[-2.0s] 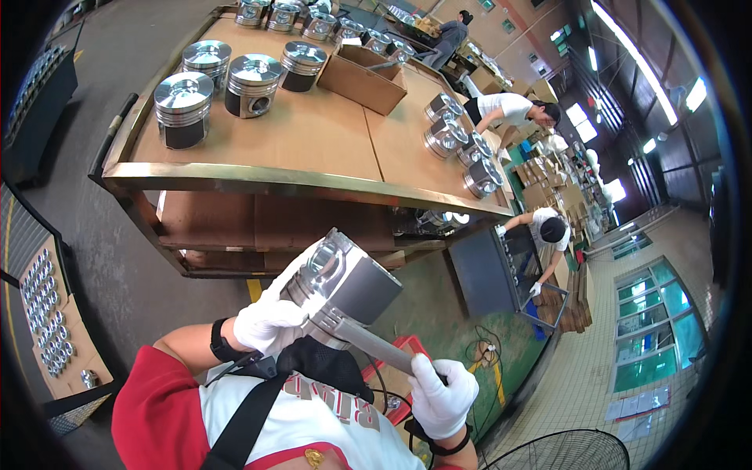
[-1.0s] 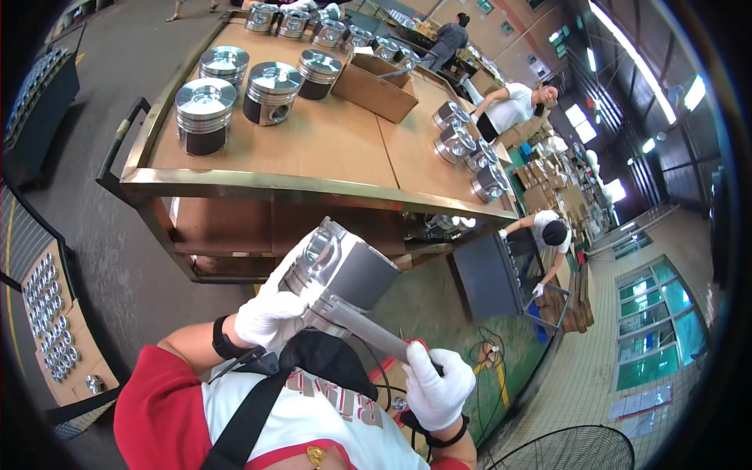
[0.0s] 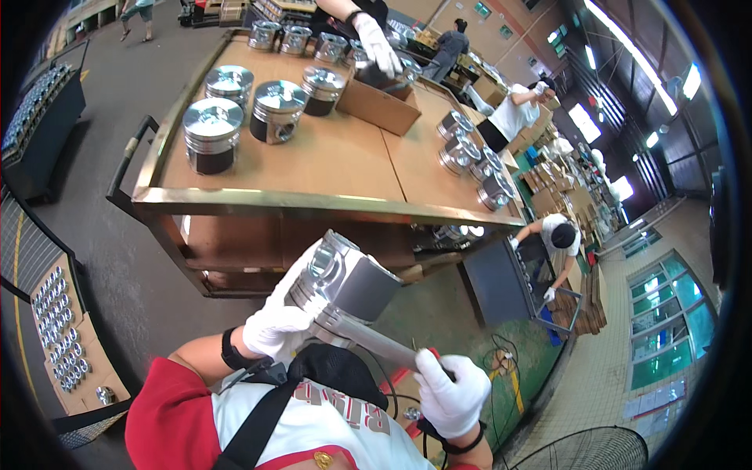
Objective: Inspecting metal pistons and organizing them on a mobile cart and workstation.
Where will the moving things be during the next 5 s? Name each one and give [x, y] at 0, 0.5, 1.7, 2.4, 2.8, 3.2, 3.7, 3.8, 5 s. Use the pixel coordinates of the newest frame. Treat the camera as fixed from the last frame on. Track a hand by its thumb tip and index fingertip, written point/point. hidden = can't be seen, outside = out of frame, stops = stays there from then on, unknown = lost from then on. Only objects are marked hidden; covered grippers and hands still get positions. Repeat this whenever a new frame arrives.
metal piston with dark skirt: [343, 288] [359, 243] [371, 176] [375, 253] [379, 262] [399, 231] [389, 201] [384, 198] [358, 208]
flat metal file: [382, 345] [532, 294] [430, 103] [430, 103] [430, 103] [430, 103] [430, 103] hidden hidden
gray sandpaper piece: hidden hidden hidden [409, 317] [419, 325] [430, 287] [478, 52] [404, 71] hidden
left hand: [303, 323]/[330, 256] [298, 254]/[378, 231] [353, 192]/[357, 163] [353, 296]/[348, 207] [367, 303]/[353, 211] [382, 255]/[374, 192] [355, 223]/[385, 185] [353, 224]/[379, 186] [374, 265]/[322, 182]
right hand: [421, 373]/[422, 355] [518, 326]/[523, 303] [448, 175]/[449, 163] [392, 296]/[385, 291] [404, 303]/[398, 289] [423, 271]/[417, 257] [443, 66]/[442, 56] [403, 79]/[408, 78] [431, 98]/[442, 85]

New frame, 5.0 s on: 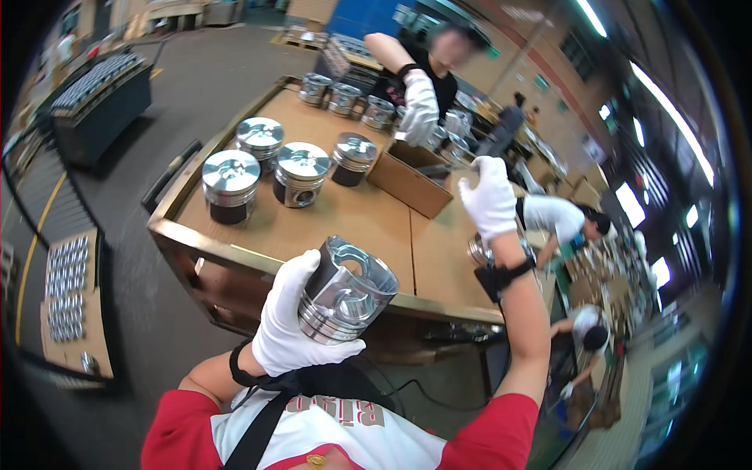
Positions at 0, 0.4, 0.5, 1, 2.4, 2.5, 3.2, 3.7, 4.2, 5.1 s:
metal piston with dark skirt: [347, 291] [380, 342] [381, 354] [394, 399] [327, 376] [337, 381] [488, 265] [478, 271] [489, 278] [489, 278]
metal piston with dark skirt: [301, 175] [301, 175] [301, 175] [301, 175] [301, 175] [301, 175] [294, 173] [341, 170] [331, 354] [406, 417]
left hand: [353, 348]/[313, 258] [361, 369]/[381, 335] [348, 394]/[375, 323] [362, 412]/[401, 381] [292, 411]/[344, 327] [296, 412]/[348, 337] [299, 202]/[299, 148] [349, 183]/[346, 139] [320, 350]/[349, 343] [386, 388]/[375, 450]
right hand: [458, 181]/[471, 167] [341, 370]/[413, 345] [342, 383]/[413, 362] [360, 431]/[453, 412] [303, 398]/[369, 348] [312, 404]/[378, 351] [480, 276]/[498, 241] [472, 283]/[487, 246] [328, 403]/[330, 384] [442, 407]/[426, 396]

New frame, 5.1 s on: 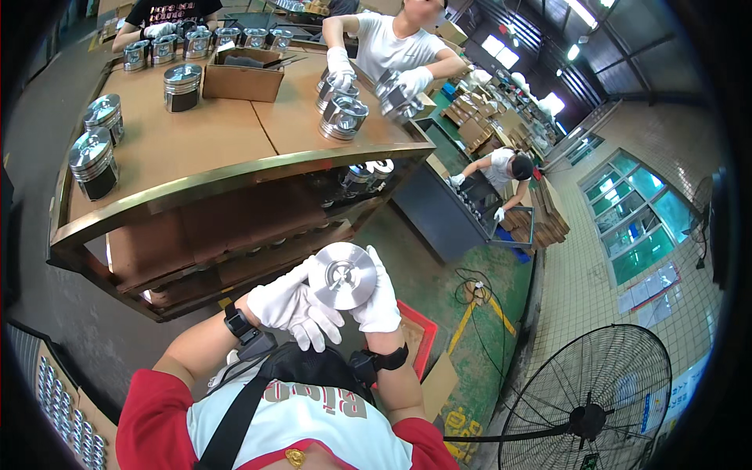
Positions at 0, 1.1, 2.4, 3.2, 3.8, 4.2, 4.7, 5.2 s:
metal piston with dark skirt: [343, 276] [333, 262] [319, 262] [281, 270] [144, 285] [129, 258] [269, 221] [434, 115]
left hand: [306, 257]/[338, 322] [249, 243]/[328, 238] [257, 277]/[294, 230] [295, 326]/[247, 214] [183, 252]/[218, 222] [174, 278]/[216, 214] [263, 292]/[261, 201] [103, 166]/[82, 136]
right hand: [369, 250]/[348, 248] [321, 302]/[366, 233] [296, 302]/[352, 218] [290, 292]/[321, 243] [242, 336]/[260, 234] [218, 329]/[235, 221] [302, 270]/[328, 189] [410, 130]/[423, 98]

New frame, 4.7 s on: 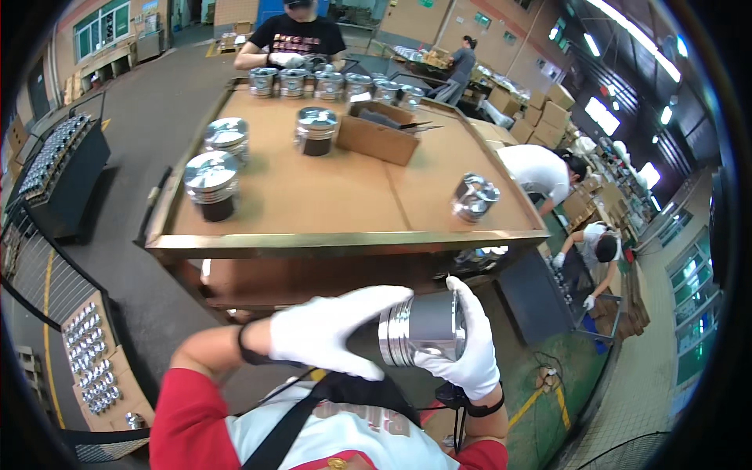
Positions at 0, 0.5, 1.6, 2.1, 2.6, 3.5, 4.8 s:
metal piston with dark skirt: [475, 197] [475, 197] [464, 198] [493, 176] stops
metal piston with dark skirt: [422, 329] [553, 215] [493, 158] stops
metal piston with dark skirt: [211, 184] [210, 195] [303, 337] [292, 314] [345, 287] [428, 372] [419, 358]
left hand: [376, 366]/[395, 283] [223, 188]/[203, 151] [262, 355]/[265, 299] [293, 328]/[275, 288] [302, 274]/[321, 236] [394, 375]/[409, 355] [391, 369]/[428, 334]
right hand: [415, 352]/[458, 283] [529, 222]/[544, 188] [461, 182]/[461, 179] [484, 161]/[482, 159] [410, 305]/[394, 278] [464, 358]/[450, 347] [414, 394]/[474, 347]

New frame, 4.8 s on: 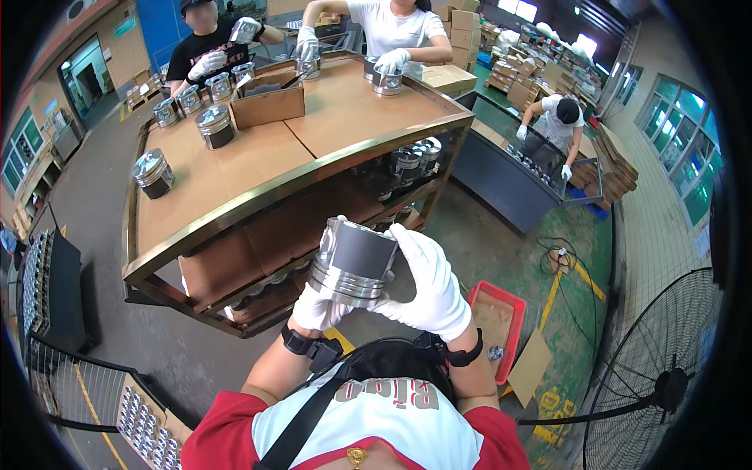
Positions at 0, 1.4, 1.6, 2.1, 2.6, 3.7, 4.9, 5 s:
metal piston with dark skirt: [354, 262] [324, 256] [324, 259] [276, 290] [233, 278] [406, 89] [392, 84] [392, 84]
metal piston with dark skirt: [153, 174] [153, 174] [153, 174] [153, 174] [153, 174] [157, 177] [288, 229] [295, 232]
left hand: [326, 280]/[363, 239] [325, 274]/[299, 226] [327, 284]/[285, 234] [259, 313]/[276, 232] [206, 300]/[228, 230] [171, 185]/[153, 163] [284, 269]/[243, 190] [287, 269]/[269, 203]
right hand: [373, 301]/[396, 227] [345, 294]/[358, 209] [348, 280]/[352, 232] [320, 302]/[298, 261] [271, 324]/[245, 228] [398, 91]/[400, 83] [309, 209]/[293, 199] unknown

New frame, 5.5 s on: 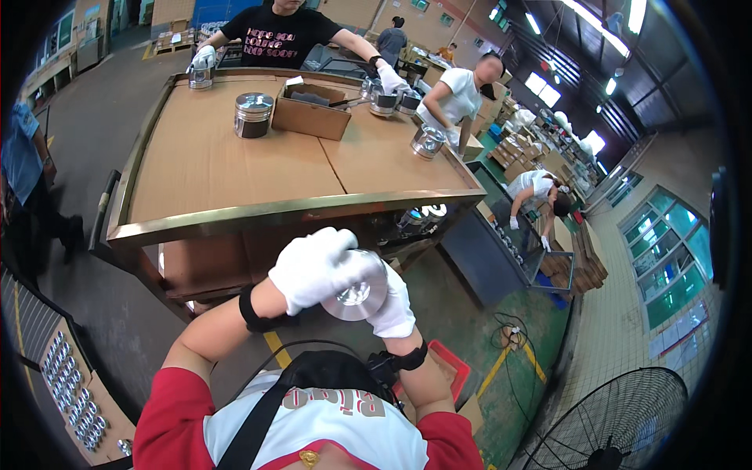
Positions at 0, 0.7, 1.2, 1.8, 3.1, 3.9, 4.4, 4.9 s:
metal piston with dark skirt: [354, 286] [360, 288] [346, 287] [345, 283] [340, 289] [294, 279] [358, 250] [432, 162]
left hand: [365, 278]/[354, 246] [349, 258]/[390, 266] [315, 253]/[373, 262] [324, 257]/[322, 231] [325, 329]/[307, 235] [273, 306]/[288, 253] [358, 295]/[340, 211] [278, 149]/[261, 118]
right hand: [374, 267]/[359, 256] [406, 297]/[401, 251] [359, 325]/[400, 251] [349, 313]/[377, 242] [335, 321]/[379, 249] [288, 321]/[327, 248] [356, 273]/[373, 196] [425, 161]/[428, 146]

